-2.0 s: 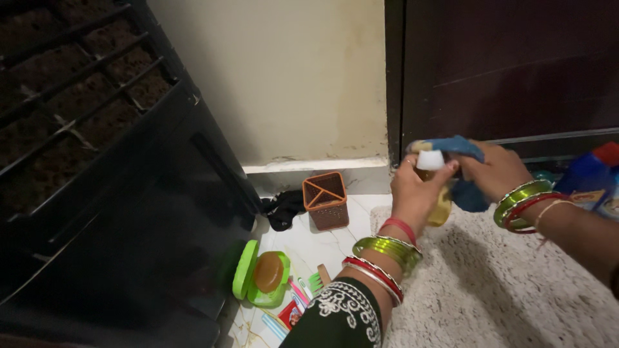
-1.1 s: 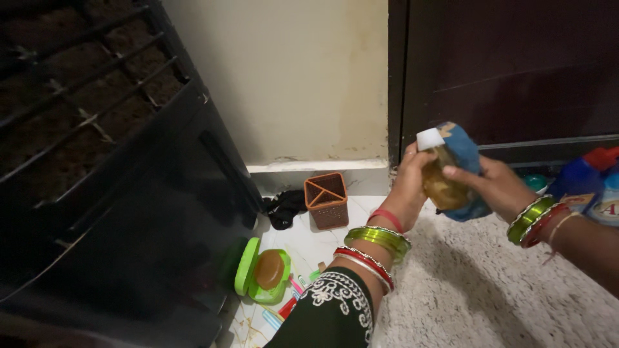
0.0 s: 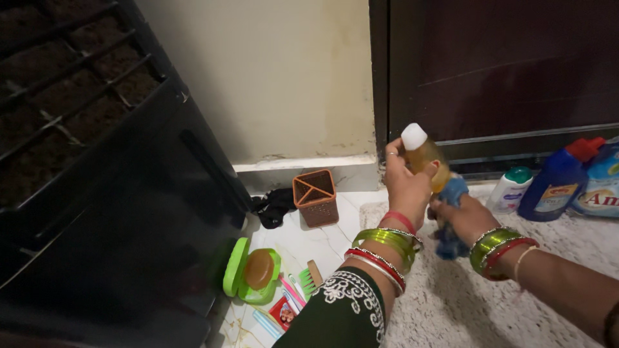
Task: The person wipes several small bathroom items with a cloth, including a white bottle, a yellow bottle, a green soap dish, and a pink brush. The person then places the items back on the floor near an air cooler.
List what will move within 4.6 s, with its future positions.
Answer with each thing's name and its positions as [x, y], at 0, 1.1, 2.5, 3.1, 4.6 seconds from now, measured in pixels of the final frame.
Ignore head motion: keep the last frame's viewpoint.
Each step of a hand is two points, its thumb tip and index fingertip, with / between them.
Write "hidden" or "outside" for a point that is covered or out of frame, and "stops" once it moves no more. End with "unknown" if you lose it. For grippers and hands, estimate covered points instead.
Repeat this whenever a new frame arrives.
yellow bottle with white cap: [427, 160] [456, 184] [477, 183] [492, 229] [483, 218]
blue cloth: [451, 213] [456, 284] stops
left hand: [437, 164]/[409, 136] [458, 192]/[448, 166] [473, 188]/[463, 175] [477, 206]/[461, 192] [491, 235]/[495, 209]
right hand: [435, 204]/[436, 208] [460, 170]/[460, 143] [481, 178]/[472, 164] [485, 194]/[472, 183] [481, 189]/[474, 185]

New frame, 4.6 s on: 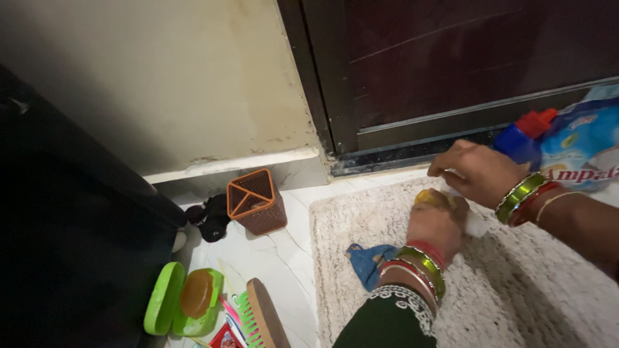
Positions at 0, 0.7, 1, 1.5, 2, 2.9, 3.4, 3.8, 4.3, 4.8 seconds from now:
yellow bottle with white cap: [443, 207] [426, 187] [428, 184] [433, 183] [434, 189] [426, 193] [420, 201] stops
blue cloth: [371, 263] [371, 263] [371, 263] [371, 263] [371, 263] [371, 263] [371, 263] [371, 263] [402, 285] [399, 287]
left hand: [453, 224]/[457, 195] [426, 197]/[415, 173] [431, 190]/[426, 161] [434, 193]/[436, 166] [436, 188]/[437, 164] [431, 189]/[424, 157] [417, 183]/[400, 150] [401, 190]/[387, 167] [394, 251]/[385, 228] [391, 257]/[389, 241]
right hand: [438, 177]/[431, 173] [432, 186]/[423, 171] [444, 158]/[435, 149] [467, 171]/[455, 155] [471, 167]/[451, 160] [467, 170]/[448, 159] [441, 171]/[428, 155] [401, 188]/[386, 170] [393, 269]/[382, 240] [410, 263]/[394, 253]

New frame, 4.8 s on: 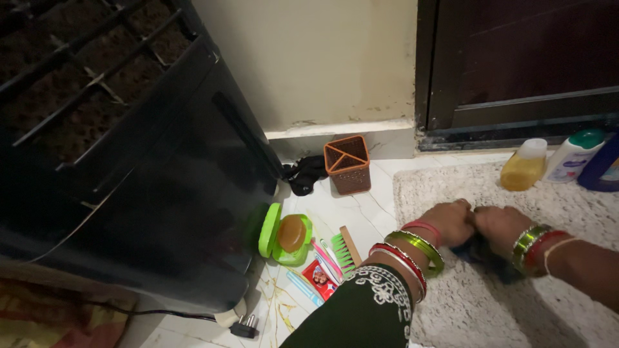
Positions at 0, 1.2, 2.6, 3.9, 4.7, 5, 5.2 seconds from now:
blue cloth: [481, 251] [381, 163] [355, 207] [358, 240] [378, 201] [406, 190] [424, 185]
wooden scrub brush with pink and green bristles: [345, 250] [345, 250] [345, 250] [349, 265] [361, 219] [382, 205] [397, 200]
left hand: [471, 227]/[467, 214] [356, 133]/[348, 127] [320, 228]/[318, 217] [342, 248]/[337, 246] [362, 190]/[354, 190] [385, 175]/[369, 176] [416, 178]/[378, 172]
right hand: [490, 235]/[471, 225] [388, 131]/[392, 141] [369, 213]/[353, 189] [357, 249]/[374, 244] [375, 205]/[387, 201] [397, 192]/[412, 196] [413, 185]/[421, 181]

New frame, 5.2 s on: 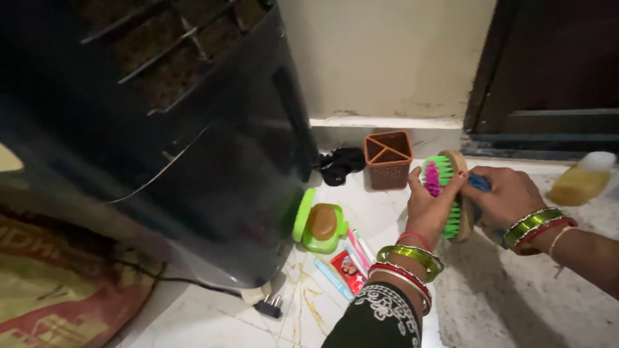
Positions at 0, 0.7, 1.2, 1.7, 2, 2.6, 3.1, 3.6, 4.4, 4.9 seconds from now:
blue cloth: [479, 183] [481, 186] [486, 160] [501, 128] [569, 91] [481, 198] [523, 156] [489, 140] [489, 158] [534, 144]
wooden scrub brush with pink and green bristles: [449, 194] [504, 162] [517, 193] [526, 180] [532, 176] [501, 156] [512, 169] [524, 188] [520, 193] [551, 178]
left hand: [463, 177]/[418, 168] [454, 145]/[493, 150] [465, 155]/[507, 165] [475, 146]/[515, 156] [480, 141]/[526, 157] [457, 132]/[489, 137] [468, 142]/[498, 155] [495, 165]/[497, 169] [480, 162]/[490, 167] [514, 167]/[511, 164]
right hand: [458, 184]/[464, 181] [466, 198]/[462, 168] [470, 170]/[473, 143] [496, 141]/[503, 119] [562, 83]/[581, 77] [486, 229]/[486, 189] [514, 173]/[524, 161] [492, 151]/[497, 149] [495, 172]/[496, 150] [523, 131]/[525, 139]

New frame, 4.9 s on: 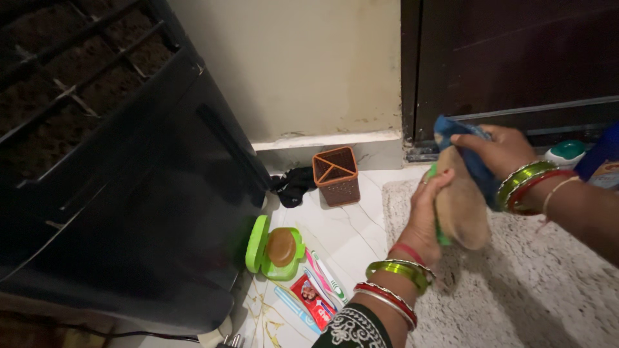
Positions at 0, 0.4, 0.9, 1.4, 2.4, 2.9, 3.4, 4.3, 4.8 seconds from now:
blue cloth: [468, 150] [437, 157] [398, 170] [443, 179] [479, 149] [533, 190] [543, 187] outside outside
wooden scrub brush with pink and green bristles: [458, 198] [420, 180] [408, 166] [411, 167] [452, 166] [480, 168] [486, 166] [554, 172] outside
left hand: [448, 177]/[450, 171] [410, 157]/[414, 153] [387, 153]/[408, 149] [377, 143]/[412, 136] [443, 133]/[414, 141] [424, 159]/[427, 145] [451, 157]/[464, 147] [511, 151]/[526, 143] [596, 157]/[589, 154]
right hand: [455, 139]/[460, 145] [428, 173]/[438, 161] [402, 195]/[401, 170] [440, 199]/[445, 178] [463, 150]/[465, 148] [512, 147]/[504, 147] [522, 152]/[520, 166] [604, 171]/[606, 152] outside

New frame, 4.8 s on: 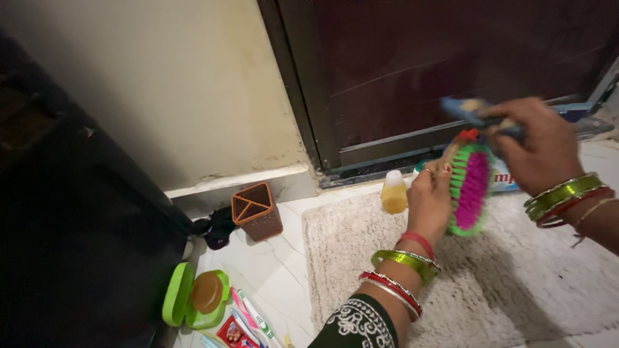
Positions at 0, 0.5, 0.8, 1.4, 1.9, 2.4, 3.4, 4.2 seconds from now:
blue cloth: [478, 116] [476, 147] [493, 160] [475, 162] [466, 156] [475, 143] [472, 142] [495, 170]
wooden scrub brush with pink and green bristles: [469, 189] [483, 197] [461, 175] [433, 170] [407, 162] [456, 175] [450, 187] [419, 158]
left hand: [445, 167]/[445, 165] [460, 169]/[463, 170] [430, 161]/[438, 158] [402, 150]/[413, 156] [398, 152]/[386, 169] [459, 163]/[398, 122] [439, 157]/[421, 160] [401, 137]/[388, 145]
right hand: [492, 137]/[484, 121] [493, 149]/[483, 138] [495, 154]/[483, 147] [457, 162]/[456, 149] [448, 157]/[457, 150] [471, 164]/[473, 141] [455, 157]/[471, 140] [482, 162]/[495, 162]

